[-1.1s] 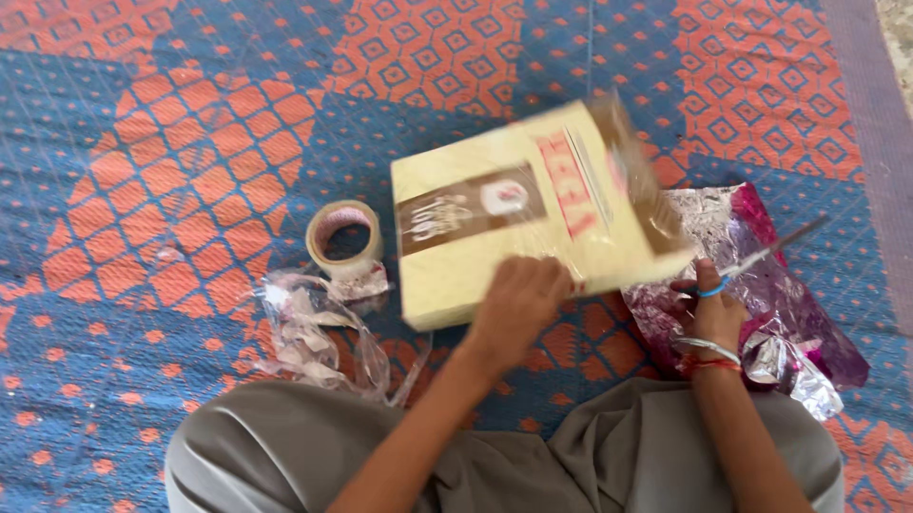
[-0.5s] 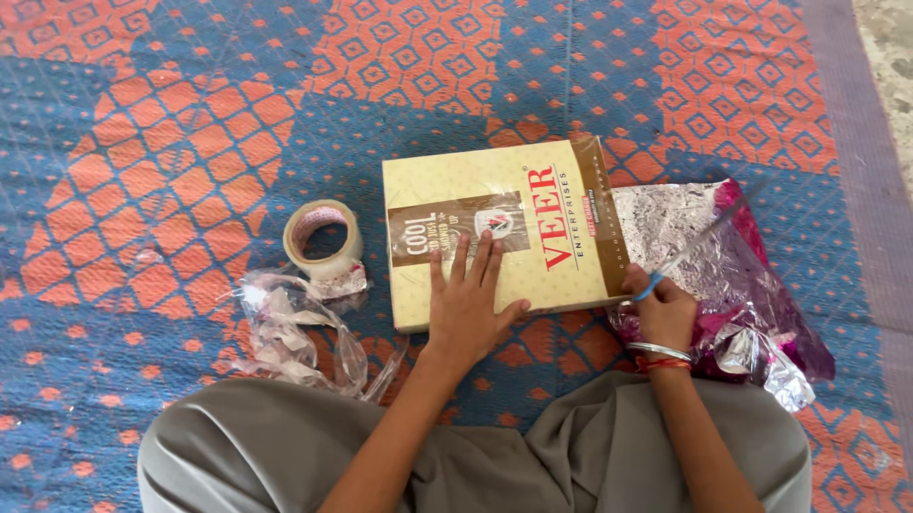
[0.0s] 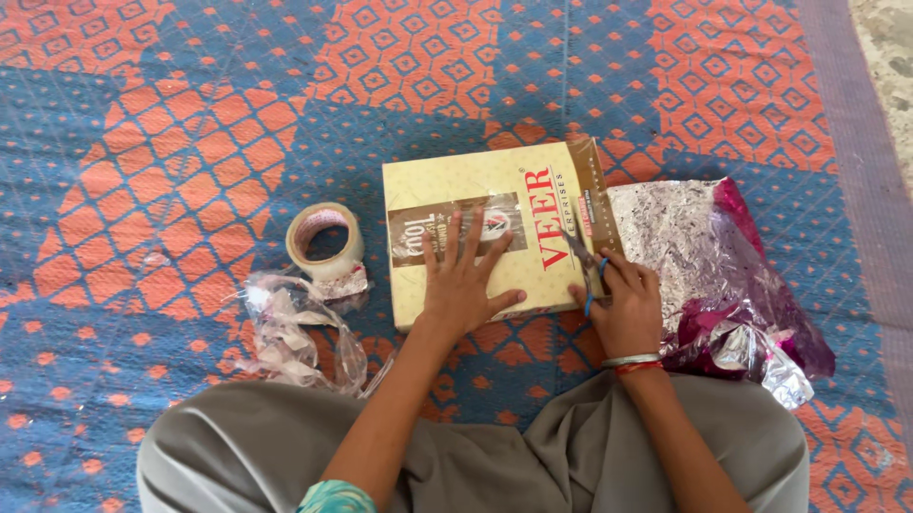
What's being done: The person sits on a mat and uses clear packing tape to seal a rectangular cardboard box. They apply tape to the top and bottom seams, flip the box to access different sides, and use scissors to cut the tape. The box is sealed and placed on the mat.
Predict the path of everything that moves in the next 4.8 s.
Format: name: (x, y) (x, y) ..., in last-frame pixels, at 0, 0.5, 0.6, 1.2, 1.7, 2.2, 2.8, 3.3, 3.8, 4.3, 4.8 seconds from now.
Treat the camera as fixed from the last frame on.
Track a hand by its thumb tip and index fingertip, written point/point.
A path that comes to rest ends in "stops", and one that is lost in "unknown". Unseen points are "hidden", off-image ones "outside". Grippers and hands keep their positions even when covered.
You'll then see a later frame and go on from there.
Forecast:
yellow cardboard box: (499, 232) (491, 248) (497, 259) (515, 234) (530, 240) (530, 240) (530, 240) (530, 240) (530, 240) (515, 228) (521, 227)
blue-handled scissors: (585, 261) (659, 339) (653, 321) (570, 231) (460, 303) (432, 253) (437, 253) (437, 247) (371, 246) (372, 259) (372, 259)
left hand: (529, 297)/(511, 231) (451, 187)/(407, 182) (434, 204)/(393, 223) (492, 270)/(480, 225) (428, 248)/(453, 289) (478, 258)/(393, 227) (487, 270)/(425, 228) (483, 262)/(408, 224) (400, 250)/(378, 220) (478, 278)/(430, 237) (487, 288)/(443, 245)
right hand: (573, 289)/(600, 260) (581, 314)/(590, 300) (582, 300)/(596, 286) (548, 256)/(589, 240) (510, 327)/(516, 313) (527, 330)/(532, 295) (553, 377)/(552, 359) (571, 386)/(570, 373) (630, 360)/(636, 354) (568, 321)/(574, 274) (783, 285)/(837, 260)

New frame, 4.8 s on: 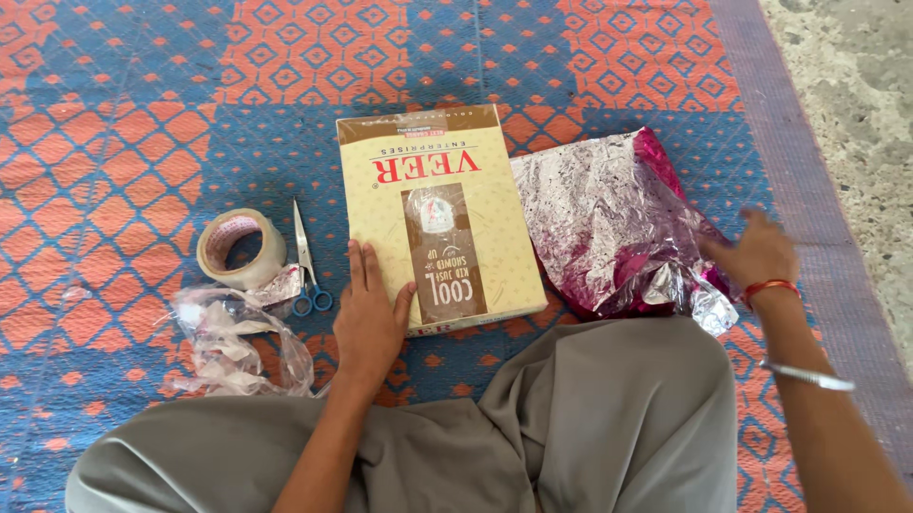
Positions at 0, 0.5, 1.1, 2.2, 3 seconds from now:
yellow cardboard box: (438, 219) (430, 241) stops
pink and silver foil sheet: (613, 218) (794, 92) (900, 87) (432, 158) (434, 252)
left hand: (413, 285)/(364, 248) (663, 321)/(659, 251) (602, 348)/(592, 347) (380, 242)/(388, 238) (352, 303)/(358, 269)
right hand: (703, 243)/(746, 213) (868, 145)/(862, 150) outside (415, 324)/(405, 271) (438, 293)/(442, 244)

